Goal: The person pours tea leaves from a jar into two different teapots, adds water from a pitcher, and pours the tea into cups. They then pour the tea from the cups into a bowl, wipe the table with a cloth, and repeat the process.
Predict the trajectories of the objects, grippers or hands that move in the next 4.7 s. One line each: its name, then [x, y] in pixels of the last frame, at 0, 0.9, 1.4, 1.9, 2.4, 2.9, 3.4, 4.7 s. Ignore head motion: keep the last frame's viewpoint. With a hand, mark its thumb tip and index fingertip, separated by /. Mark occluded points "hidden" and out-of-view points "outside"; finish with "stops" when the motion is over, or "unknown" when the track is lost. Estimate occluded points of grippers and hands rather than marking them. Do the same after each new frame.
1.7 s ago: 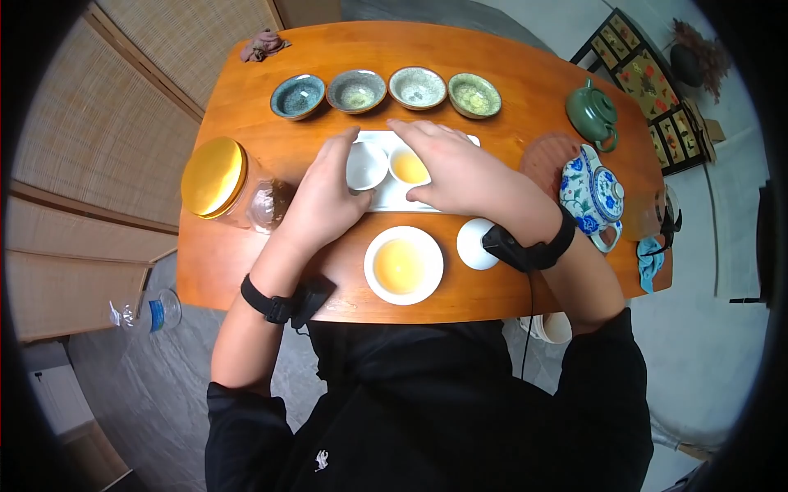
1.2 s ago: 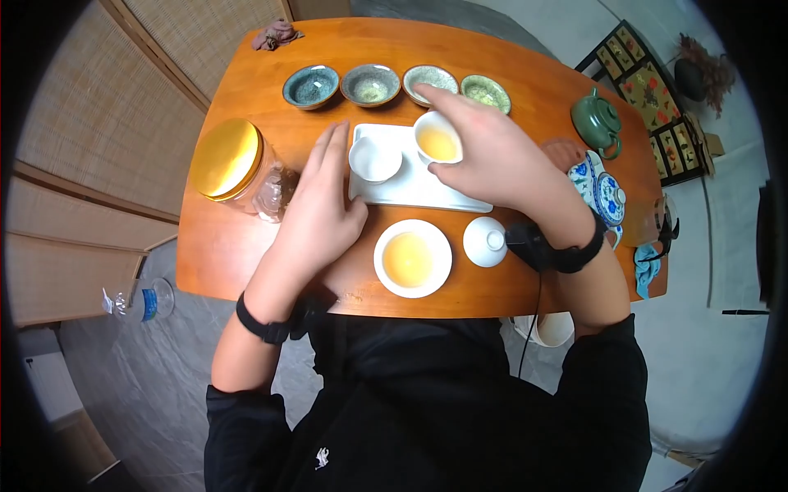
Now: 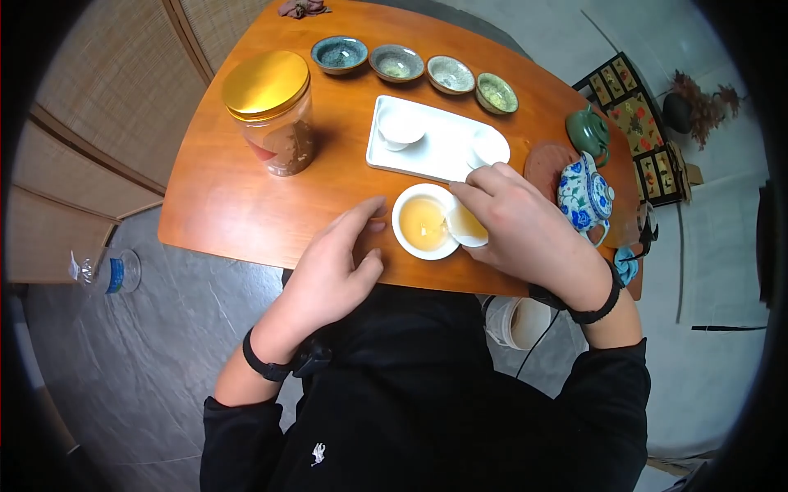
small white teacup: [467, 223] [490, 183] [488, 180] [538, 100] [446, 129] [442, 137] stops
left hand: [365, 254]/[381, 202] [368, 245]/[374, 187] [373, 236]/[369, 174] [381, 154]/[384, 61] [369, 166]/[362, 96] [366, 171]/[359, 108] unknown
right hand: [476, 235]/[458, 190] [460, 226]/[452, 201] [459, 231]/[438, 187] [519, 123]/[535, 72] [450, 147]/[443, 110] [445, 156]/[439, 118] [445, 159]/[441, 121] [413, 255]/[425, 172]

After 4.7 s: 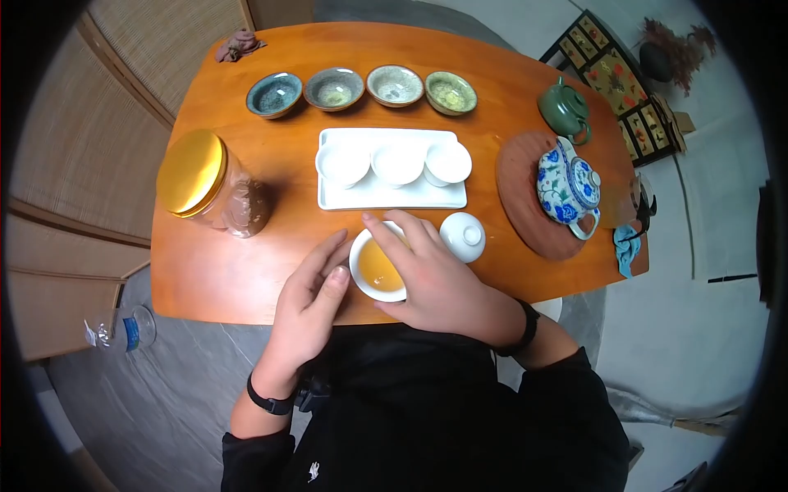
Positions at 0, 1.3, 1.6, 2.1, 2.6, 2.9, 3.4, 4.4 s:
white gaiwan bowl: [383, 261] [678, 215] [673, 206] [671, 203] [668, 198] [665, 192] [662, 193] [647, 198]
left hand: [344, 267]/[343, 234] [640, 220]/[625, 205] [629, 224]/[619, 206] [623, 226]/[620, 209] [622, 231]/[620, 214] [622, 233]/[622, 217] [619, 249]/[624, 231] [502, 236]/[509, 220]
right hand: [379, 299]/[370, 218] [677, 235]/[681, 189] [675, 225]/[674, 185] [674, 225]/[671, 183] [671, 218]/[669, 177] [670, 208]/[668, 176] [667, 191]/[666, 167] [628, 222]/[644, 147]

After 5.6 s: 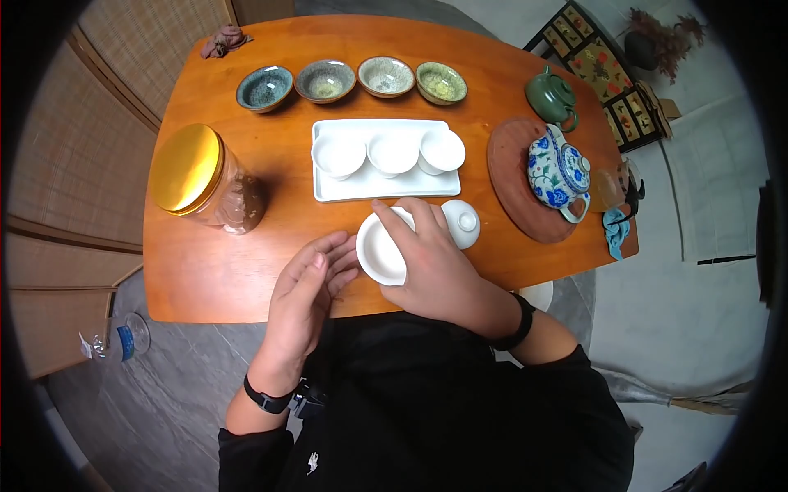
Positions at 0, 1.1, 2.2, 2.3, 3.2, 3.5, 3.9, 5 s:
white gaiwan lid: [461, 224] [485, 220] [394, 245] [395, 243] [438, 241] [438, 241] [438, 241] hidden
blue and white floral teapot: [558, 172] [558, 172] [558, 172] [558, 172] [560, 174] [577, 148] [533, 66] [499, 72]
left hand: [318, 250]/[345, 232] [290, 246]/[314, 217] [305, 237]/[323, 208] [303, 239]/[322, 209] [597, 219]/[573, 216] [615, 112]/[589, 124] [535, 51]/[517, 77] [510, 86]/[503, 108]
right hand: [389, 275]/[379, 206] [486, 227]/[490, 208] [391, 255]/[388, 230] [392, 259]/[394, 231] [576, 195]/[574, 204] [594, 173]/[587, 190] [548, 79]/[544, 98] [511, 81]/[513, 96]

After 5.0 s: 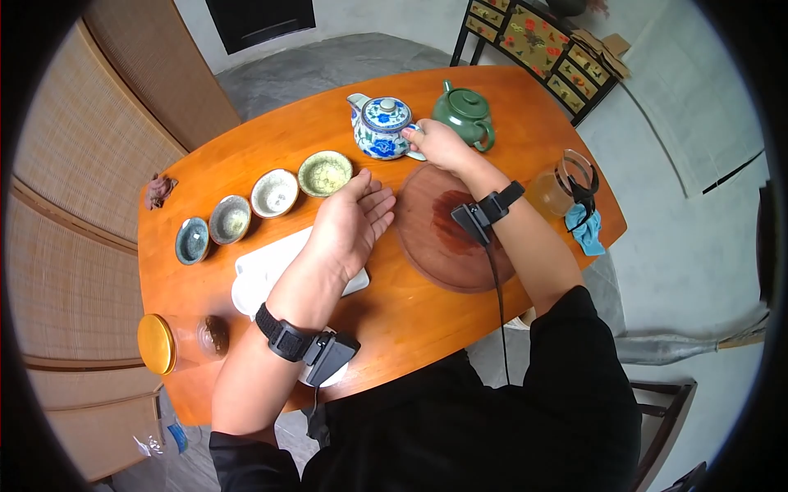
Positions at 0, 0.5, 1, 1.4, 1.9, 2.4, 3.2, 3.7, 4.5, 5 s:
green teapot: [463, 118] [461, 119] [468, 114] [477, 181] [469, 217] stops
green teapot lid: [467, 103] [467, 103] [477, 97] [488, 165] [478, 203] [484, 210] [472, 202] [479, 202] [515, 227] [519, 230]
left hand: [364, 167]/[381, 181] [403, 162]/[419, 178] [417, 159]/[431, 176] [434, 190]/[445, 208] [431, 212]/[440, 229] [417, 213]/[425, 224] [413, 219]/[425, 229] [409, 221]/[423, 232] [468, 250]/[473, 252] [402, 270]/[425, 259]
right hand: [400, 129]/[412, 141] [479, 125]/[494, 125] [495, 114]/[487, 130] [518, 192]/[505, 210] [503, 237]/[490, 255] [494, 224]/[503, 198] [475, 205]/[471, 189] [484, 201]/[482, 184] [516, 229]/[514, 215] [532, 225]/[534, 208]

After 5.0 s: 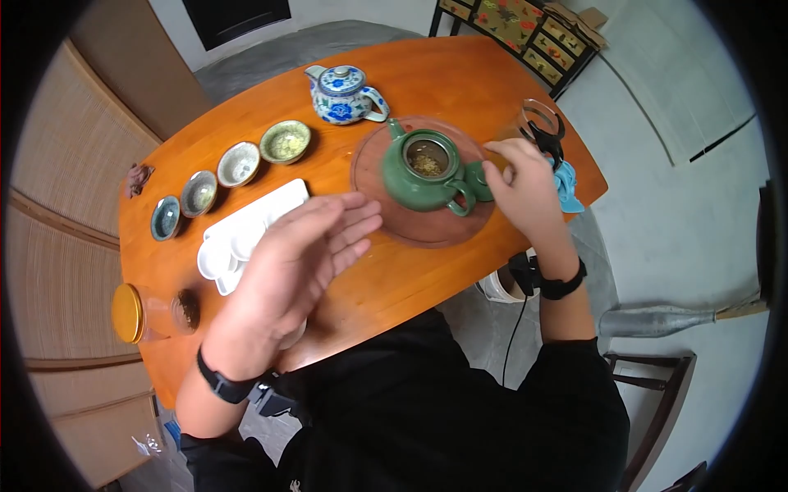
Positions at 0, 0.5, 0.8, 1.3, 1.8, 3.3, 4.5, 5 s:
clear tea leaf jar: [164, 312] [164, 312] [165, 321] [170, 336] [146, 281] [370, 125] [261, 185] [183, 337]
gold jar lid: [127, 312] [127, 312] [127, 312] [129, 332] [137, 213] [487, 152] [324, 171] [139, 367]
left hand: [329, 199]/[363, 196] [95, 409]/[63, 366] [160, 328]/[107, 326] [167, 329]/[127, 314] [168, 332]/[95, 269] [393, 137]/[431, 92] [294, 232]/[232, 96] [212, 356]/[142, 299]
right hand: [489, 168]/[490, 152] [205, 256]/[193, 244] [133, 328]/[110, 298] [146, 347]/[119, 321] [181, 251]/[93, 177] [475, 182]/[477, 117] [368, 258]/[277, 53] [216, 365]/[124, 326]

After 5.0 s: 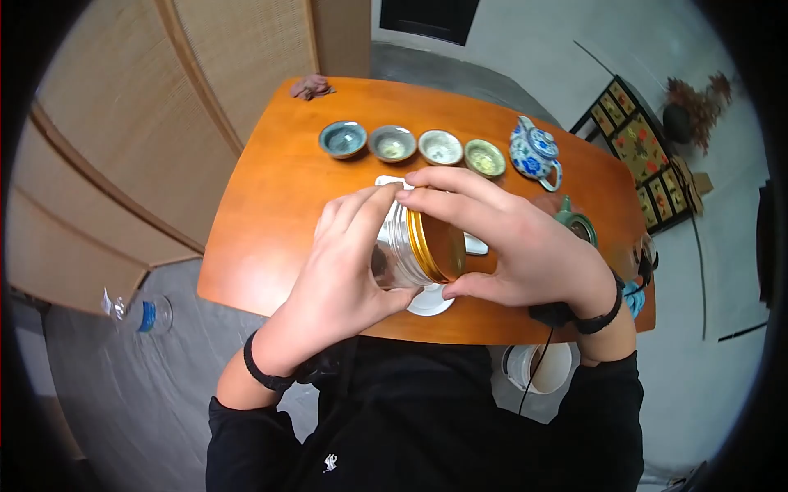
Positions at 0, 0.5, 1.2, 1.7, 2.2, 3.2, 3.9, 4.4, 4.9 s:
clear tea leaf jar: [389, 248] [316, 254] [285, 234] [284, 220] [299, 219] stops
gold jar lid: [437, 244] [311, 237] [276, 197] [262, 195] [271, 194] stops
glass pitcher with black handle: [638, 261] [638, 261] [638, 261] [638, 261] [638, 261] [632, 260] [647, 256] [626, 259] [620, 261]
left hand: [403, 283]/[396, 187] [337, 286]/[322, 203] [318, 239]/[280, 186] [283, 234]/[250, 198] [218, 295]/[230, 277] [611, 205]/[593, 223] [607, 164]/[590, 188] [593, 171]/[578, 194] [585, 174]/[576, 196]
right hand: [449, 290]/[403, 194] [381, 273]/[301, 228] [322, 257]/[301, 174] [405, 274]/[396, 201] [508, 290]/[520, 223] [637, 263]/[636, 274] [664, 259]/[663, 270] [631, 259]/[643, 266] [622, 256]/[638, 263]

